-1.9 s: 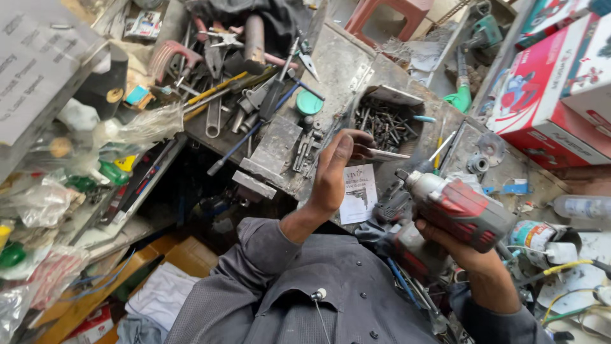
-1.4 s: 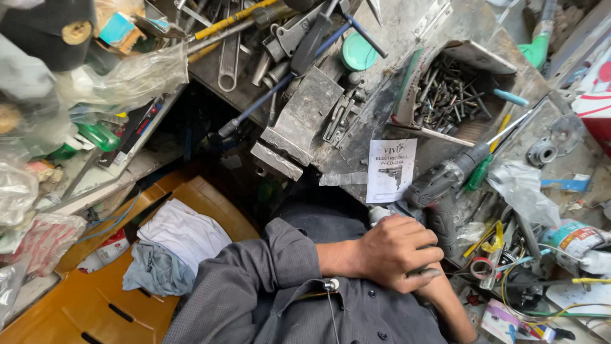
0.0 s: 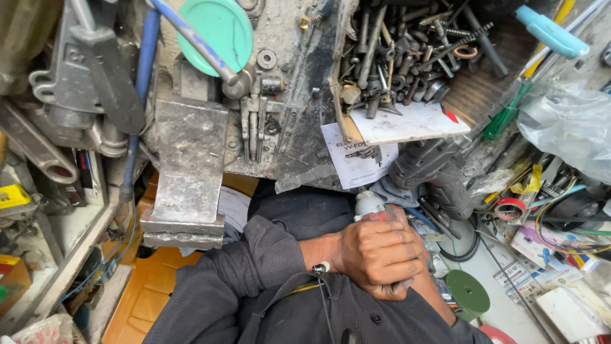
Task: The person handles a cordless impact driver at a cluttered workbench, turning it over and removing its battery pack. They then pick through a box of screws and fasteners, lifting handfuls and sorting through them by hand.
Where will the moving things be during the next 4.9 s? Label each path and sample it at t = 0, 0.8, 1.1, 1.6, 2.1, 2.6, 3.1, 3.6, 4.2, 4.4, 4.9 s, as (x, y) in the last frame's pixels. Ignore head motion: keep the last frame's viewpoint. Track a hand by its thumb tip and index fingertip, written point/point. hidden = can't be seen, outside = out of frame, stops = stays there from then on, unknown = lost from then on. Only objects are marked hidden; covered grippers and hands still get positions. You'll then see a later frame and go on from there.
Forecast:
red and grey cordless impact driver: (374, 214) (374, 204) (378, 187) (431, 237) (502, 240) (586, 244) (547, 181) (540, 182) (484, 176) (408, 150) (369, 163)
black battery pack with red label: hidden hidden hidden (404, 258) (428, 248) (426, 233) (388, 207) (381, 214) (389, 232) (392, 238) (406, 276)
white electric drill manual: (360, 158) (360, 158) (360, 158) (362, 119) (352, 135) (259, 72) stops
left hand: (407, 279)/(417, 262) (411, 268)/(421, 253) (415, 261)/(427, 243) (358, 131)/(343, 90) (340, 132)/(348, 106) (393, 199)/(387, 156) (395, 211)/(403, 151) (380, 206)/(390, 156) (432, 209)/(454, 159) (408, 199)/(429, 183) (382, 201)/(413, 159)
right hand: (379, 241)/(381, 218) (380, 229)/(381, 207) (370, 216)/(376, 196) (401, 234)/(416, 223) (460, 233)/(473, 218) (551, 244)/(563, 201) (538, 174)/(542, 133) (538, 177)/(535, 129) (454, 231)/(521, 173) (488, 259)/(515, 208) (462, 317)/(456, 240)

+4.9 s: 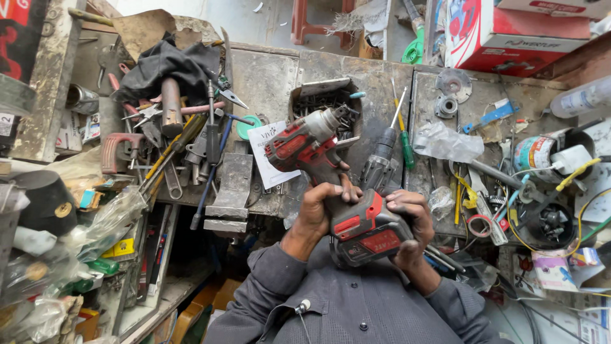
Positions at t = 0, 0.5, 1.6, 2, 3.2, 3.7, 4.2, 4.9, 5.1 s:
red and grey cordless impact driver: (315, 158) (318, 166) (325, 181) (323, 194) (317, 193) (319, 193) (325, 191) (332, 188) (333, 188)
black battery pack with red label: (374, 243) (387, 241) (473, 217) (458, 204) (449, 198) (437, 181) (432, 184) (464, 185) (495, 148)
left hand: (337, 189)/(346, 165) (346, 177)/(353, 157) (331, 205)/(345, 200) (320, 224)/(338, 219) (323, 211)/(334, 207) (327, 207)/(338, 204) (342, 197)/(345, 198) (347, 193)/(351, 192) (349, 190)/(351, 191)
right hand: (409, 244)/(393, 206) (423, 224)/(404, 207) (502, 205)/(467, 187) (505, 204)/(474, 183) (433, 197)/(476, 184) (417, 185)/(456, 167) (413, 189)/(448, 168) (457, 190)/(489, 175) (482, 151)/(524, 145)

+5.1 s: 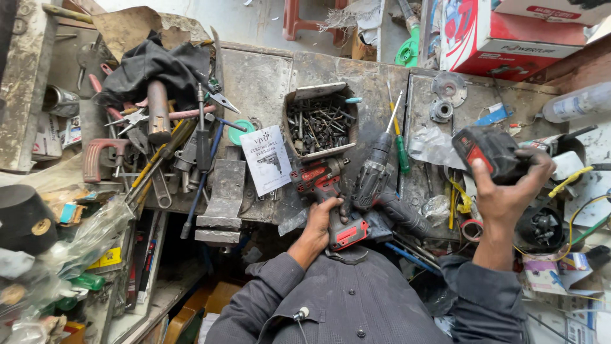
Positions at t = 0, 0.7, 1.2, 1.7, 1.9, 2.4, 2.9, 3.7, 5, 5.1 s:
red and grey cordless impact driver: (327, 193) (328, 194) (325, 201) (320, 205) (315, 206) (309, 205) (311, 207) (312, 205) stops
black battery pack with red label: (489, 155) (473, 117) stops
crumpled clear plastic bag: (432, 147) (432, 147) (432, 147) (432, 147) (432, 147) (432, 147) (432, 147) (432, 147) (436, 162) (438, 163)
left hand: (342, 195)/(344, 196) (343, 194)/(343, 195) (343, 207)/(342, 209) (333, 216)/(337, 211) (332, 217)/(335, 215) (327, 210)/(326, 210) (328, 218)/(330, 214) (329, 216)/(331, 216) (326, 214)/(328, 209) (326, 213)/(328, 209)
right hand: (476, 159)/(518, 154) (458, 118)/(490, 105) (463, 113)/(484, 105) (494, 117)/(515, 105) (475, 132)/(493, 127) (386, 167)/(398, 156) (367, 182)/(374, 173) (375, 176)/(386, 159) (422, 191)/(420, 177) (426, 194)/(423, 181)

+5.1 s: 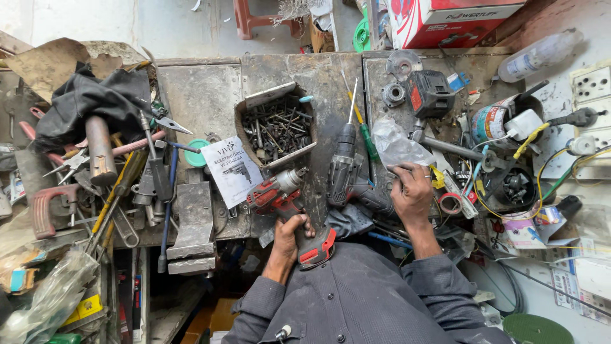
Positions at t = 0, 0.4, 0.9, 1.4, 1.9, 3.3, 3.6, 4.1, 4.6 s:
round metal gear housing: (439, 129) (439, 129) (439, 129) (455, 120) (441, 155) (363, 183) (360, 183) (372, 174) (389, 169)
crumpled clear plastic bag: (399, 146) (413, 137) (405, 140) stops
left hand: (304, 214)/(306, 210) (309, 207)/(309, 209) (311, 204)/(310, 206) stops
right hand: (397, 176)/(392, 164) (434, 155)/(436, 149) (454, 144)/(446, 138) (433, 118)/(466, 92) (423, 176)/(454, 137) (357, 201)/(372, 166) (354, 204)/(368, 163) (363, 195)/(384, 156) (379, 179)/(400, 153)

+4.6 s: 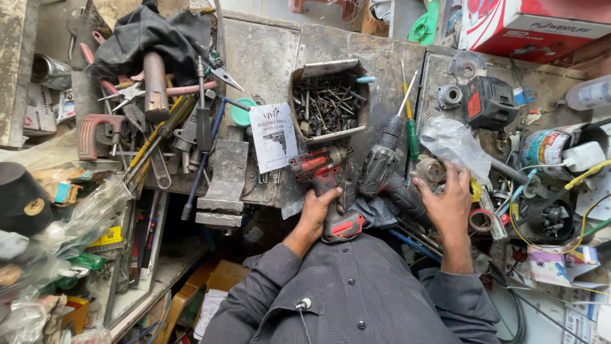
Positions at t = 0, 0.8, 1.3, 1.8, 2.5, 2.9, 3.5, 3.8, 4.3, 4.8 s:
round metal gear housing: (429, 172) (416, 174) stops
left hand: (341, 186)/(342, 188) (329, 188)/(335, 190) (332, 182)/(336, 186) (325, 175)/(333, 180) (311, 188)/(319, 205) (347, 248)/(321, 184) (339, 227)/(320, 175) stops
right hand: (414, 180)/(442, 158) (407, 182)/(417, 167) (368, 222)/(361, 198) (363, 213)/(358, 184) (361, 219)/(360, 182) (357, 222)/(359, 177) (346, 233)/(345, 168) (346, 230)/(346, 167) stops

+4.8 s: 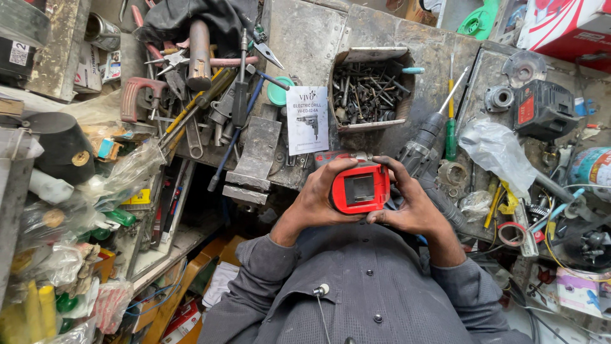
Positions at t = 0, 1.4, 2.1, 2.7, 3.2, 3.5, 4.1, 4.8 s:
red and grey cordless impact driver: (356, 183) (366, 193) (353, 185) (356, 186) (346, 188) (338, 176) (343, 167) (342, 167)
left hand: (362, 217)/(354, 162) (367, 201)/(377, 190) (347, 188)/(358, 173) (339, 166)/(327, 142) (312, 180)/(306, 161) (306, 179)/(294, 163) (314, 176)/(298, 159) (331, 99)/(329, 79)
right hand: (368, 222)/(376, 158) (404, 239)/(409, 205) (390, 213)/(389, 193) (369, 236)/(395, 194) (386, 230)/(395, 183) (388, 207)/(381, 161) (390, 194)/(385, 151) (402, 116)/(404, 100)

